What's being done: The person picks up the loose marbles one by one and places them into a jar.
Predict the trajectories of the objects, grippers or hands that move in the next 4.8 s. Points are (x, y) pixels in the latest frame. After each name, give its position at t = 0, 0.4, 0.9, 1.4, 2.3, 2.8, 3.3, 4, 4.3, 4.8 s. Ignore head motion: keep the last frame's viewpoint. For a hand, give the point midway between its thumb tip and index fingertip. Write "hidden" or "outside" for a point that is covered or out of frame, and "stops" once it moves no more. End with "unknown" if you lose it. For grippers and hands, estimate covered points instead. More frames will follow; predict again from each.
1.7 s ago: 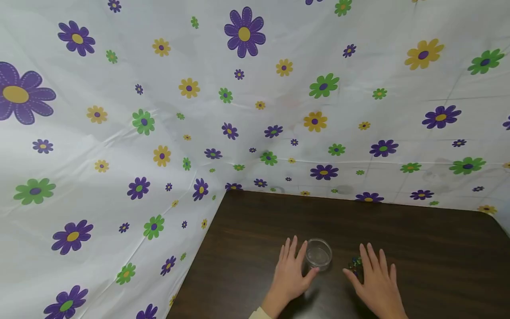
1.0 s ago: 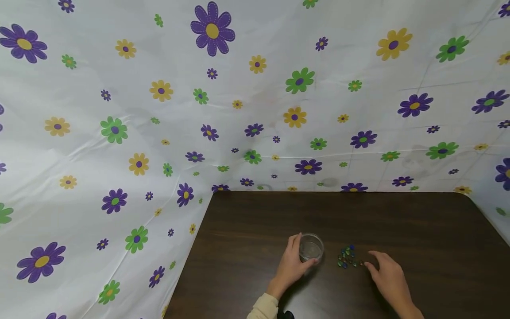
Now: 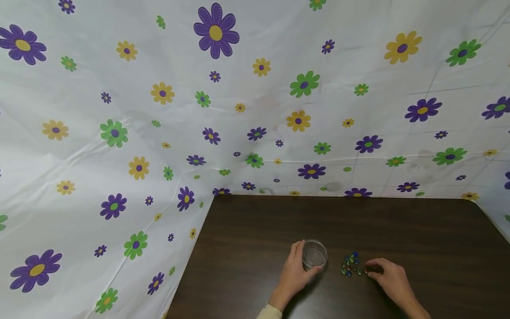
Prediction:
small glass marble: (366, 271) (366, 271) (366, 271) (365, 270) (367, 265) (369, 261) (367, 260) (349, 254) (341, 252) (328, 252)
right hand: (372, 272) (371, 272) (370, 272) (370, 273) (372, 268) (374, 265) (371, 262) (353, 256) (344, 254) (332, 254)

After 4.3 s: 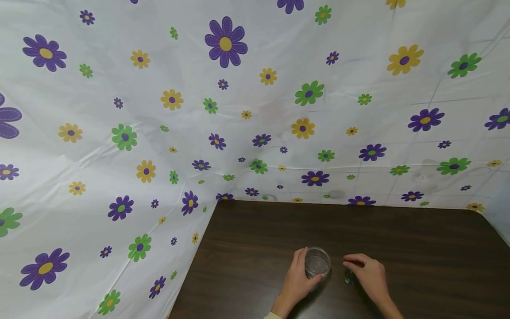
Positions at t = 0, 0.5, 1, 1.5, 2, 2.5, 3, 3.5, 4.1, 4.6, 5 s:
small glass marble: (344, 260) (332, 259) (330, 259) (327, 258) (324, 258) (325, 258) (324, 259) (324, 259) (325, 268) stops
right hand: (348, 262) (336, 261) (334, 261) (330, 260) (329, 260) (329, 261) (328, 261) (329, 262) (337, 260) (346, 260) (354, 261)

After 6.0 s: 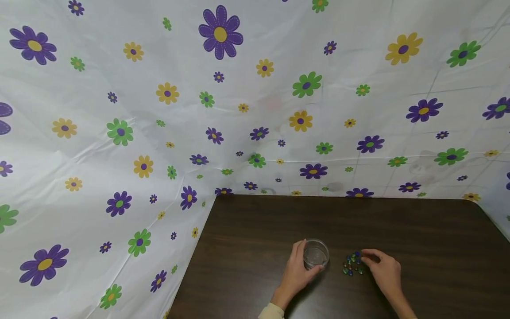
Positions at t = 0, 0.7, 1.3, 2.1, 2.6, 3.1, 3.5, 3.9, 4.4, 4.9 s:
small greenish glass marble: (360, 271) (360, 271) (359, 270) (361, 265) (363, 261) (351, 252) (338, 248) (327, 249) stops
right hand: (367, 258) (365, 270) (365, 274) (367, 268) (369, 264) (355, 254) (343, 250) (332, 250) stops

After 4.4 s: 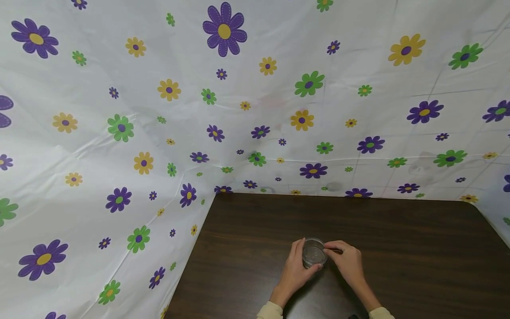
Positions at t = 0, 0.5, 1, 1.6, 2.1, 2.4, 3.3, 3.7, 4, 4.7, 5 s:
right hand: (328, 249) (327, 250) (327, 250) (328, 250) (328, 251) (328, 250) (355, 249) (365, 254) (366, 258) (362, 260) (361, 261)

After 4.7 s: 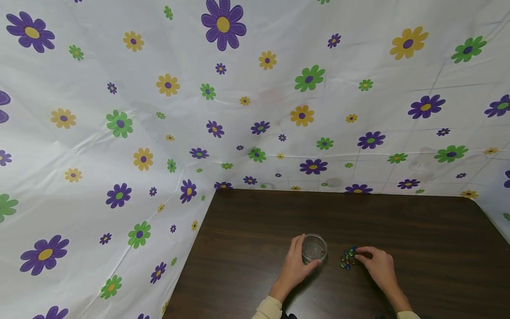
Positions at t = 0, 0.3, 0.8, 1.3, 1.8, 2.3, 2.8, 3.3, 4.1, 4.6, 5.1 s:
small dark glass marble: (355, 255) (355, 255) (355, 255) (355, 255) (355, 254) (356, 254) (357, 251) (349, 246) (322, 240) (315, 242) (315, 243)
right hand: (361, 256) (361, 256) (360, 256) (360, 256) (360, 257) (362, 257) (363, 254) (354, 249) (326, 242) (319, 244) (320, 245)

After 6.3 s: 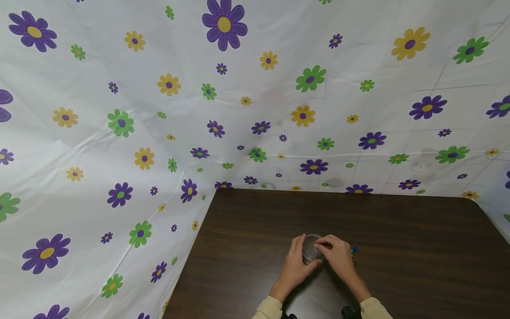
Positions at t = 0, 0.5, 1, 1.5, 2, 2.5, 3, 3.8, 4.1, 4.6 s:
small dark glass marble: (315, 244) (314, 244) (319, 247) (323, 251) stops
right hand: (320, 246) (320, 247) (320, 247) (337, 240) (360, 240) (364, 244) (362, 246) stops

